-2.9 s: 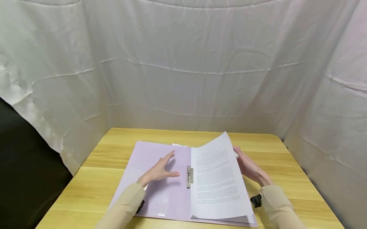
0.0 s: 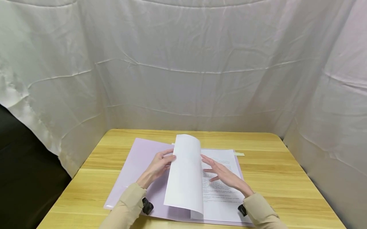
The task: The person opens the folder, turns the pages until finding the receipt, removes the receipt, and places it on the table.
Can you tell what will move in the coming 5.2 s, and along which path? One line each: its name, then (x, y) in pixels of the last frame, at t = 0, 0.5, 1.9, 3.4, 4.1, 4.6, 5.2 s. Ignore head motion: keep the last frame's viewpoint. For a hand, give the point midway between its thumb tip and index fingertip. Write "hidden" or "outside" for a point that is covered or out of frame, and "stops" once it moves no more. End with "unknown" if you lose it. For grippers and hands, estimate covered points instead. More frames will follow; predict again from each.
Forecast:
printed white page: (185, 174) (180, 176) (171, 180) stops
left hand: (177, 154) (172, 157) (158, 163) (163, 164) (165, 166) (166, 170) (166, 170)
right hand: (207, 158) (213, 159) (226, 165) (229, 155) (229, 152) (228, 150) (229, 148)

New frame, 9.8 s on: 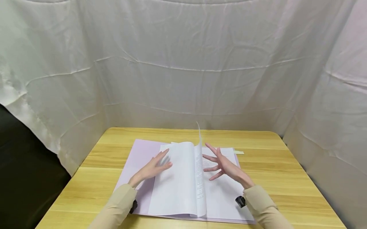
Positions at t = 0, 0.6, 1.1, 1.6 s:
printed white page: (200, 173) (182, 174) (180, 174) (175, 176)
right hand: (212, 146) (208, 148) (209, 152) (214, 162)

